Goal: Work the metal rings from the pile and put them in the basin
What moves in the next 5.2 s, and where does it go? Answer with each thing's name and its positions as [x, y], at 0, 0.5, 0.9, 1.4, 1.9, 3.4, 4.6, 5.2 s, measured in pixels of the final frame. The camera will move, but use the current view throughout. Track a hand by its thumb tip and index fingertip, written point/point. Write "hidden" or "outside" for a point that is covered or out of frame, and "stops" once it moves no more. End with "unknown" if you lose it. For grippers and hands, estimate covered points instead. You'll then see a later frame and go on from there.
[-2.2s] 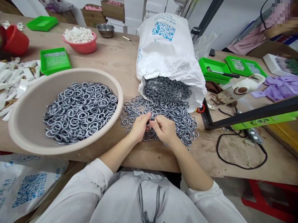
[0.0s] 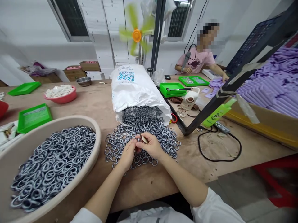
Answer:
small white hand tool: [145, 140] [144, 141] [145, 139] [143, 130] hidden [143, 128] [146, 131] [146, 133]
gray metal ring: [138, 139] [136, 143] [137, 141] [135, 133] [129, 128] [136, 134] hidden hidden
left hand: [139, 139]/[140, 143] [137, 139]/[140, 143] [136, 139]/[137, 146] [136, 126]/[136, 136] [127, 119]/[130, 132] [134, 124]/[136, 137] [70, 157]/[62, 151] [141, 137]/[141, 141]
right hand: [135, 145]/[137, 139] [134, 142]/[136, 141] [135, 140]/[137, 140] [131, 132]/[134, 130] [130, 133]/[139, 141] [133, 129]/[136, 132] [143, 135]/[146, 133] [140, 136]/[142, 137]

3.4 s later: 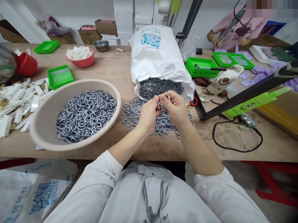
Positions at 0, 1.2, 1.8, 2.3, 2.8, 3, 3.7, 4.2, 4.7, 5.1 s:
small white hand tool: [169, 97] [162, 107] [163, 108] [163, 108] [163, 108] [162, 108] [162, 109] [160, 110] [158, 110] [158, 111]
left hand: [159, 92]/[158, 106] [97, 112]/[90, 107] [157, 111]/[156, 115] [158, 106]/[155, 114] [154, 105]/[151, 113] [159, 110]/[154, 118] [121, 107]/[117, 98] [156, 112]/[154, 117] [157, 108]/[153, 115] [156, 110]/[152, 114]
right hand: [159, 96]/[158, 101] [158, 110]/[161, 109] [157, 109]/[158, 111] [157, 107]/[156, 108] [154, 113]/[156, 120] [157, 109]/[160, 117] [159, 110]/[162, 111] [155, 108]/[158, 114] [152, 110]/[153, 112] [150, 112]/[152, 113]

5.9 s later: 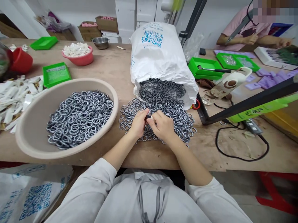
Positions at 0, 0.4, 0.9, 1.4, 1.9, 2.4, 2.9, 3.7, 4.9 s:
gray metal ring: [149, 115] [151, 116] [122, 112] hidden hidden hidden hidden hidden hidden
gray metal ring: hidden hidden hidden hidden [155, 111] [151, 113] [150, 115] [137, 125] hidden
left hand: [150, 109]/[147, 114] [153, 112]/[148, 120] [122, 113]/[124, 112] [118, 110]/[121, 103] [156, 114]/[157, 110] [154, 111]/[151, 118] [151, 111]/[148, 119] [136, 121]/[139, 127] [155, 116]/[152, 119]
right hand: [148, 118]/[152, 121] [160, 109]/[162, 117] [154, 111]/[157, 112] [155, 105]/[157, 109] [153, 110]/[154, 112] [152, 110]/[149, 112] [149, 117]/[154, 125] [145, 109]/[149, 112] [153, 113]/[151, 113]

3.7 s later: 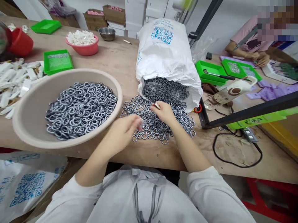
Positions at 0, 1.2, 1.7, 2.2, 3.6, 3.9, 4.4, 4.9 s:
small white hand tool: [157, 105] [162, 113] [161, 114] [161, 115] [165, 111] [163, 111] [158, 113] hidden
gray metal ring: hidden hidden hidden hidden [158, 111] [157, 113] [154, 114] [154, 115]
left hand: [140, 118]/[142, 124] [158, 115]/[155, 118] [155, 113]/[151, 116] [159, 116]/[156, 121] [158, 111]/[157, 116] [159, 111]/[156, 118] [154, 110]/[151, 118] [155, 113]/[152, 118]
right hand: [148, 106]/[152, 111] [157, 112]/[155, 112] [153, 117]/[156, 123] [157, 112]/[156, 113] [157, 112]/[156, 109] [158, 110]/[155, 113] [157, 113]/[158, 119] [152, 118]/[157, 125]

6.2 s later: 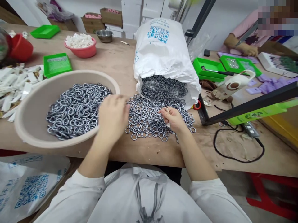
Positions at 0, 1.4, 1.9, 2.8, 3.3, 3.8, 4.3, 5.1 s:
small white hand tool: [168, 111] hidden [169, 102] [161, 113] [167, 119] [163, 117] [158, 119] [163, 115]
gray metal ring: [161, 111] [154, 116] [151, 115] hidden hidden hidden hidden hidden
left hand: [130, 105]/[129, 101] [154, 110]/[152, 116] [154, 108]/[150, 118] [149, 110]/[149, 114] [159, 118]/[157, 124] [159, 113]/[159, 119] [155, 111]/[151, 119] [157, 113]/[153, 121]
right hand: [161, 109]/[160, 114] [152, 119]/[157, 126] [163, 103]/[166, 112] [157, 114]/[158, 117] [158, 124]/[156, 117] [155, 117]/[153, 114] [155, 119]/[157, 125] [155, 113]/[158, 115]

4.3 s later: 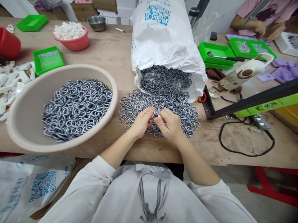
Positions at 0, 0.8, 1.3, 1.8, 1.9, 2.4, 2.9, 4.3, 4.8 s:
small white hand tool: [159, 116] [165, 112] [166, 110] [164, 113] [166, 111] [160, 117] [167, 109] [164, 110] [159, 114]
small bunch of gray metal rings: hidden [156, 113] [145, 115] [156, 118] [156, 117] [155, 115] [160, 120] [153, 114] [152, 114]
left hand: [156, 108]/[152, 116] [158, 110]/[153, 118] [148, 107]/[150, 108] [160, 110]/[157, 119] [161, 111]/[156, 120] [158, 111]/[152, 117] [162, 116]/[156, 124] [158, 109]/[155, 113] [156, 107]/[152, 115]
right hand: [156, 117]/[158, 122] [156, 110]/[159, 111] [158, 109]/[159, 116] [157, 114]/[158, 115] [160, 110]/[158, 110] [154, 119]/[161, 124] [160, 108]/[162, 115] [155, 112]/[154, 108] [154, 116]/[159, 121]

